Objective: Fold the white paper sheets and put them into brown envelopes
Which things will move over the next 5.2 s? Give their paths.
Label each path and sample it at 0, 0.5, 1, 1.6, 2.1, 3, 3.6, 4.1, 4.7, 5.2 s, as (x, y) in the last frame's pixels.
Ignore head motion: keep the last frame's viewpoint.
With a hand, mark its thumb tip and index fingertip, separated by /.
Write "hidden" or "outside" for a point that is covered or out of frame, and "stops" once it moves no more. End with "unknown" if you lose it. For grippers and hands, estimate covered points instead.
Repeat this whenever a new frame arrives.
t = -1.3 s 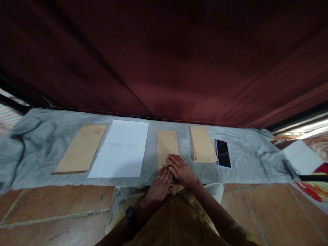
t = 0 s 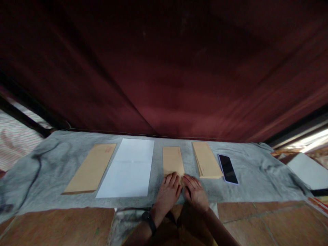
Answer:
left hand: (180, 186)/(180, 178) (179, 185)/(180, 178) (179, 185)/(180, 177) (179, 185)/(181, 177) (179, 185)/(181, 177) (179, 186)/(181, 177) (172, 190)/(173, 177) (174, 202)/(177, 186) (169, 201)/(170, 186) (169, 201)/(170, 186)
right hand: (187, 188)/(182, 178) (187, 188)/(183, 177) (187, 188)/(183, 178) (186, 188)/(183, 178) (187, 188)/(183, 177) (187, 188)/(182, 177) (185, 188)/(182, 175) (181, 200)/(176, 185) (189, 184)/(187, 175) (184, 181)/(185, 179)

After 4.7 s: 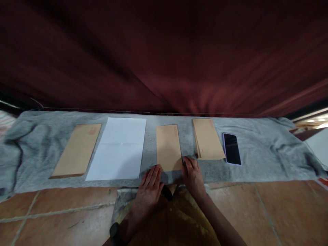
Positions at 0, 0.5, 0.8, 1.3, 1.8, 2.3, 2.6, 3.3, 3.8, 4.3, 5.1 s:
brown envelope: (169, 148) (168, 147) (169, 147) (168, 144) (171, 147) (173, 148) (171, 155) (172, 159) (173, 158) (189, 139) (172, 144)
left hand: (161, 183)/(162, 169) (161, 183)/(162, 169) (161, 182)/(162, 168) (167, 169)/(168, 165) (170, 164)/(170, 161) (172, 164)/(171, 159) (161, 151)/(160, 148) (182, 164)/(181, 150) (174, 154)/(170, 140) (177, 167)/(174, 151) (165, 160)/(163, 151)
right hand: (184, 167)/(183, 158) (178, 164)/(180, 162) (176, 165)/(179, 163) (183, 162)/(183, 160) (185, 163)/(186, 164) (183, 168)/(187, 171) (186, 173)/(189, 179) (186, 172)/(187, 175) (187, 171)/(188, 176) (203, 158)/(197, 155) (178, 175)/(174, 163)

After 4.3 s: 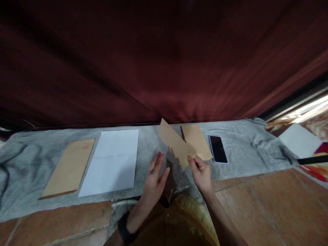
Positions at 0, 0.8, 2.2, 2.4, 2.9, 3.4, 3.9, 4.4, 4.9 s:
brown envelope: (176, 143) (163, 150) (164, 154) stops
left hand: (168, 169)/(164, 155) (157, 166)/(155, 158) (162, 189)/(160, 175) (162, 189)/(160, 175) (162, 191)/(161, 178) (161, 190)/(161, 177) (161, 190)/(161, 176) (160, 190)/(161, 175) (165, 190)/(168, 175)
right hand: (189, 158)/(185, 157) (171, 179)/(166, 167) (172, 187)/(169, 174) (175, 186)/(172, 174) (157, 179)/(153, 168) (161, 151)/(158, 145) (162, 180)/(158, 169) (170, 184)/(169, 171) (174, 189)/(167, 175)

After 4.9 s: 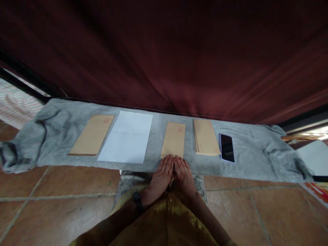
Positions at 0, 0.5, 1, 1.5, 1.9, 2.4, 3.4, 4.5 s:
brown envelope: (173, 141) (173, 141) (173, 141) (174, 141) (174, 141) (174, 140) (183, 135) (173, 143)
left hand: (169, 173)/(174, 160) (167, 177)/(168, 160) (171, 177)/(167, 160) (164, 161)/(164, 158) (164, 156)/(161, 152) (165, 155)/(161, 153) (175, 152)/(173, 151) (170, 161)/(169, 155)
right hand: (178, 174)/(174, 160) (177, 173)/(175, 161) (176, 175)/(175, 162) (179, 174)/(177, 161) (179, 173)/(178, 161) (178, 172)/(178, 160) (191, 157)/(187, 151) (186, 156)/(186, 158)

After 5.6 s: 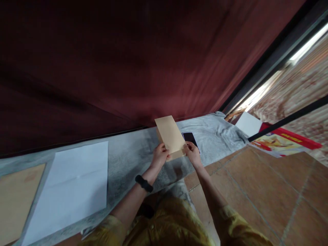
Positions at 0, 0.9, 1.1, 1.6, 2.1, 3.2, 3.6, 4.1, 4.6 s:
brown envelope: (170, 135) (171, 141) (171, 142) stops
left hand: (172, 150)/(170, 146) (169, 156)/(167, 149) (168, 157)/(166, 150) (169, 162)/(167, 151) (169, 162)/(168, 154) (166, 163)/(167, 158) (169, 165)/(168, 156) (137, 178)/(133, 166) (64, 201)/(44, 200)
right hand: (185, 146)/(183, 144) (185, 152)/(182, 151) (184, 152)/(182, 151) (184, 151)/(181, 150) (183, 152)/(182, 150) (181, 154)/(183, 152) (182, 154)/(184, 152) (185, 164)/(189, 158) (127, 186)/(126, 182)

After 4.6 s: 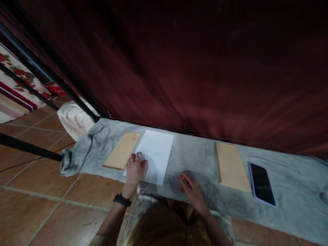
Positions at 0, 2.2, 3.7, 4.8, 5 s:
white paper sheet: (151, 156) (183, 167) (186, 152) (180, 162) (180, 163)
left hand: (144, 161)/(137, 153) (162, 169)/(171, 163) (170, 157)/(167, 146) (163, 165)/(162, 154) (162, 164)/(162, 156)
right hand: (182, 179)/(179, 175) (205, 190)/(202, 184) (202, 174)/(202, 164) (175, 168)/(173, 159) (174, 166)/(173, 157)

